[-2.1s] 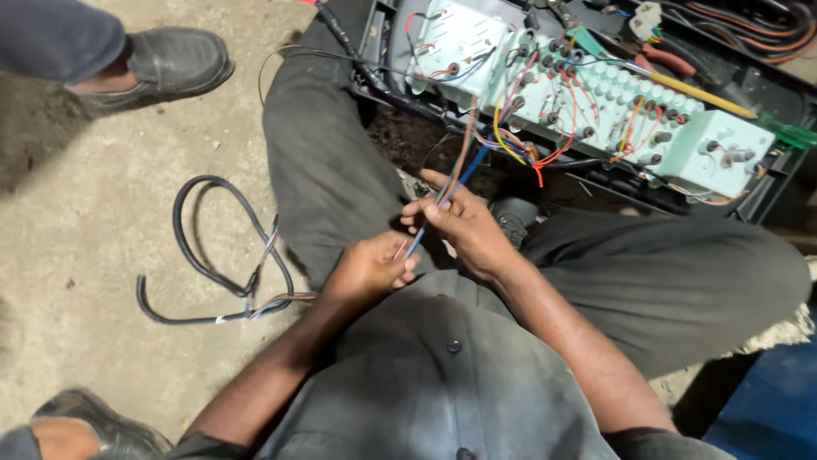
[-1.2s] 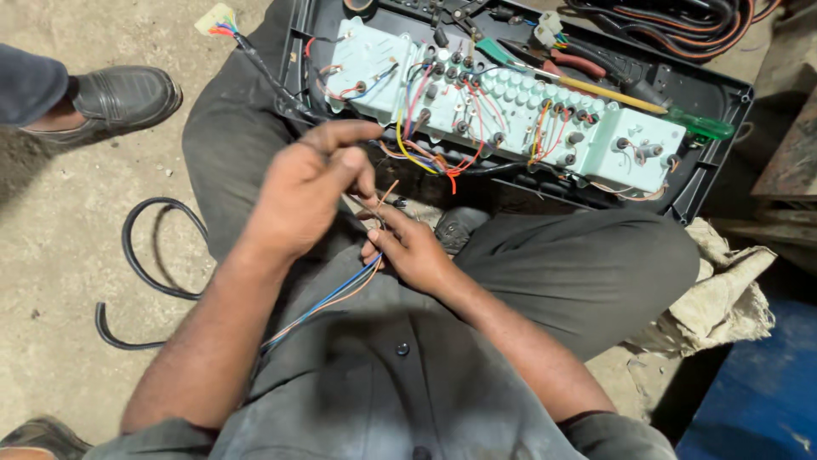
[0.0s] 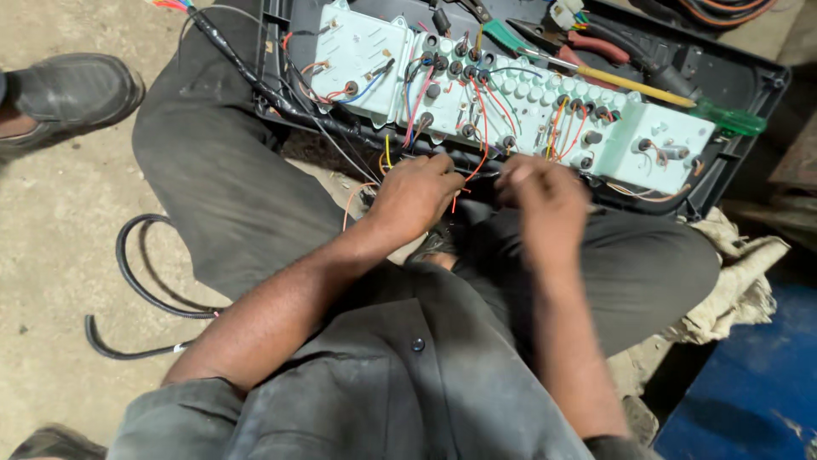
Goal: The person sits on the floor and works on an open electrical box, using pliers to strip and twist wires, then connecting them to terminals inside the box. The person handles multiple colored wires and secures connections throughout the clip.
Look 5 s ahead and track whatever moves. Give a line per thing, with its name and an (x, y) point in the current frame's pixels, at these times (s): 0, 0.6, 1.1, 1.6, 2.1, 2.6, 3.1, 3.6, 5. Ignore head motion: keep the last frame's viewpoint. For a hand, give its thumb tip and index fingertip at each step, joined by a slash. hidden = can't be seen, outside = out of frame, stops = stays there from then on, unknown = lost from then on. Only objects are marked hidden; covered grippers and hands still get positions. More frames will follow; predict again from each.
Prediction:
red-handled needle-nose pliers: (577, 46) (571, 42) (675, 22) (790, 262) (713, 283) (547, 252) (525, 219) (497, 196) (495, 187)
tied bundle of multicolored panel wires: (447, 185) (443, 179) (444, 176) (442, 177) (419, 194) (419, 194) (396, 177) (448, 186) (437, 180)
left hand: (454, 194)/(455, 188) (452, 187)/(455, 174) (447, 185)/(446, 168) (442, 179)/(443, 163) (480, 221)/(488, 181) (505, 264)/(510, 251) (465, 184)/(469, 158) (439, 188)/(442, 178) (446, 187)/(447, 162)
right hand: (521, 175)/(515, 172) (558, 57)/(565, 46) (670, 57)/(686, 44) (766, 290)/(722, 296) (639, 291)/(636, 293) (522, 266)/(510, 270) (484, 249)/(486, 237) (462, 220)/(463, 216) (461, 211)/(461, 207)

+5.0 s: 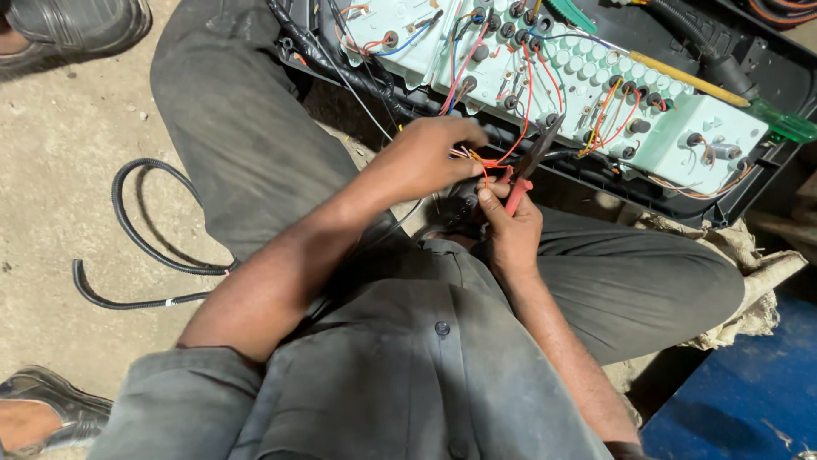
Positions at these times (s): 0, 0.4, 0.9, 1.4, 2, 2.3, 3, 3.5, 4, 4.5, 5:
red-handled needle-nose pliers: (525, 171) (522, 171) (520, 168) (539, 156) (556, 182) (517, 174) (508, 171) (506, 171) (510, 162) (515, 168) (496, 188)
tied bundle of multicolored panel wires: (472, 157) (466, 162) (497, 165) (481, 163) (494, 152) (492, 154) (488, 152) (488, 151) (485, 144) (479, 140) (479, 152)
left hand: (478, 166)/(481, 139) (453, 164)/(456, 155) (495, 171)/(492, 160) (484, 169)/(485, 157) (492, 156)/(491, 149) (495, 157)/(496, 151) (494, 158)/(490, 150) (494, 155)/(489, 148) (497, 152)/(496, 145) (495, 151)/(493, 148) (488, 166)/(492, 163)
right hand: (483, 193)/(483, 189) (481, 190)/(482, 184) (481, 188)/(480, 183) (493, 170)/(499, 166) (514, 213)/(527, 187) (500, 226)/(513, 191) (496, 216)/(511, 183) (496, 214)/(507, 181) (503, 207)/(510, 197) (535, 204)/(512, 202) (473, 236)/(466, 202)

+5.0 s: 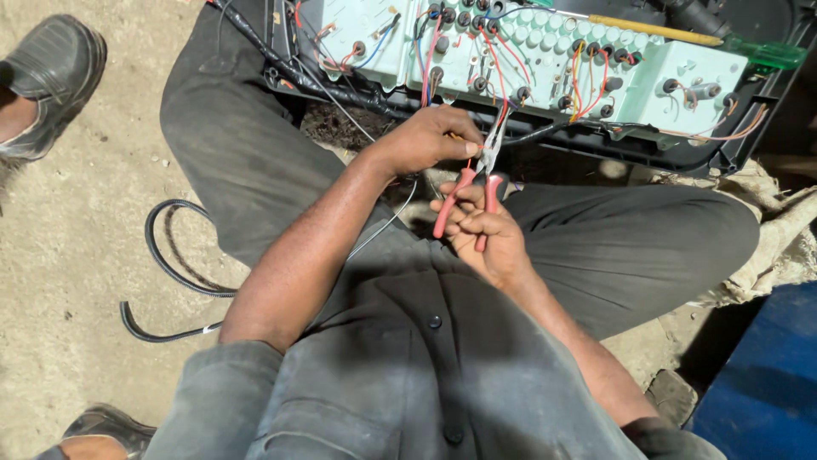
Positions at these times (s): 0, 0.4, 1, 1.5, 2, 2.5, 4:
red-handled needle-nose pliers: (485, 172) (484, 176) (587, 187) (588, 121) (560, 55) (550, 45) outside
tied bundle of multicolored panel wires: (462, 141) (461, 139) (488, 123) (462, 120) stops
left hand: (474, 152)/(479, 149) (470, 163)/(474, 160) (473, 131)/(466, 124) (513, 40)/(527, 34) (526, 32)/(539, 32) (529, 34)/(532, 34) (493, 58)/(497, 42)
right hand: (471, 222)/(459, 190) (469, 231)/(460, 192) (541, 224)/(551, 192) (556, 174)/(562, 135) (563, 110)/(560, 73) (554, 91)/(565, 71) outside

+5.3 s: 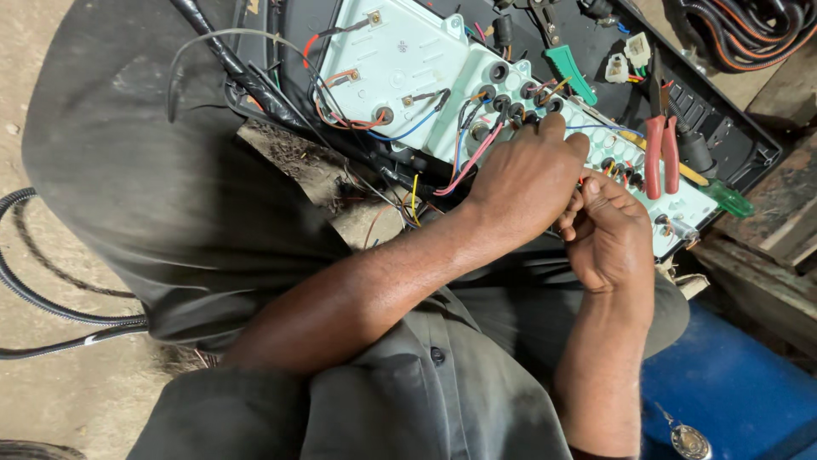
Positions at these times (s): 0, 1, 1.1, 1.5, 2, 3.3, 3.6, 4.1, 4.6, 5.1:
black-sleeved wire harness with colored leads: (134, 322) (134, 322) (134, 322) (134, 322) (134, 322) (134, 322) (134, 322) (134, 322) (178, 328) (182, 325)
tied bundle of multicolored panel wires: hidden hidden hidden hidden hidden (481, 246) (482, 246) (470, 248) (453, 210) (452, 210)
left hand: (571, 170)/(563, 153) (550, 173)/(553, 156) (546, 169)/(548, 155) (546, 167)/(550, 153) (555, 161)/(563, 142) (463, 233)/(470, 217) (468, 228)/(472, 221) (455, 224)/(457, 204) (340, 266)/(334, 247) (344, 250)/(337, 218)
right hand: (594, 179)/(572, 172) (565, 187)/(570, 177) (567, 186)/(570, 177) (572, 187)/(573, 180) (569, 187)/(570, 181) (496, 216)/(485, 218) (497, 221)/(482, 218) (494, 215)/(477, 211) (495, 203)/(484, 201) (489, 201)/(478, 202)

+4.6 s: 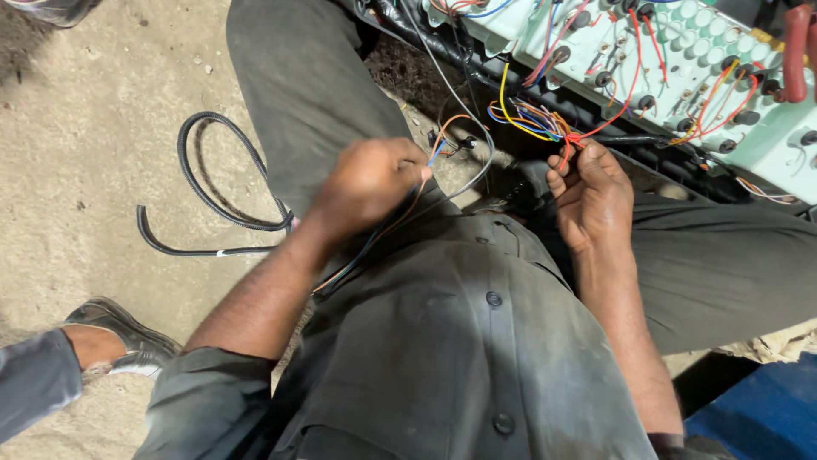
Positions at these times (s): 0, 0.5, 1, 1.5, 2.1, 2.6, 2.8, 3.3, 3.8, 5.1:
black-sleeved wire harness with colored leads: (287, 225) (288, 225) (285, 225) (311, 275) (320, 240) (339, 243) (335, 245) (322, 277) (437, 233) (269, 143)
left hand: (426, 170)/(422, 160) (432, 162)/(429, 136) (428, 160)/(422, 145) (402, 129)/(402, 118) (190, 78)/(226, 73) (360, 234)/(368, 227) (346, 226)/(354, 218) (256, 151)/(254, 150) (115, 84)/(131, 62) (592, 140)/(598, 140)
right hand: (591, 145)/(579, 144) (585, 142)/(572, 145) (583, 142)/(570, 144) (625, 150)/(625, 149) (490, 207)/(482, 188) (606, 113)/(608, 91) (539, 156)/(545, 140) (507, 169)/(481, 168) outside (806, 62)/outside

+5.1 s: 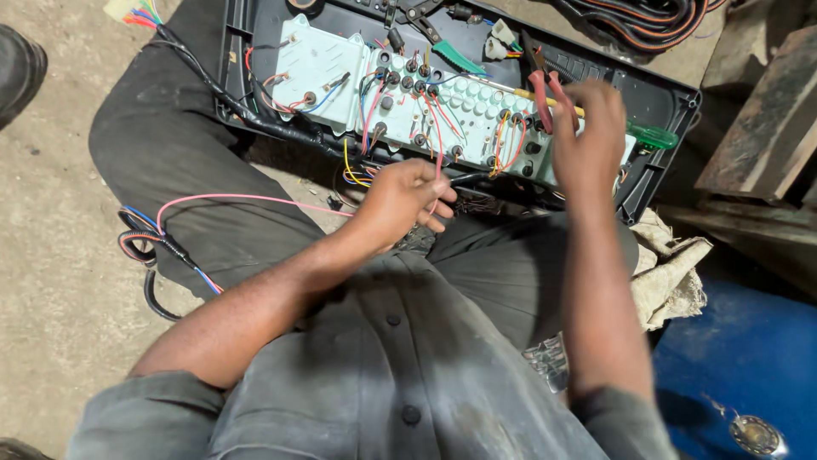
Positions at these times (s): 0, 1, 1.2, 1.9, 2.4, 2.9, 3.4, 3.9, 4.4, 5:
red-handled needle-nose pliers: (544, 79) (487, 216) (471, 208) (460, 208) (449, 215) (588, 131) (563, 80) stops
black-sleeved wire harness with colored leads: (166, 236) (167, 240) (163, 238) (155, 236) (160, 236) (147, 252) (168, 243) (175, 241) (178, 241) (188, 240)
left hand: (440, 183)/(446, 182) (455, 187)/(460, 193) (457, 194)/(462, 197) (446, 193)/(446, 197) (438, 186)/(431, 193) (440, 182)/(439, 176) (457, 144)/(459, 140) (464, 139)/(468, 135) (464, 138)/(470, 131) (464, 127)/(472, 120)
right hand: (557, 106)/(569, 93) (483, 259)/(476, 222) (480, 251)/(480, 213) (461, 241)/(464, 215) (450, 254)/(448, 249) (569, 165)/(582, 166) (500, 135)/(500, 120) (470, 137)/(469, 124) (468, 132)/(469, 125) (479, 117)/(474, 123)

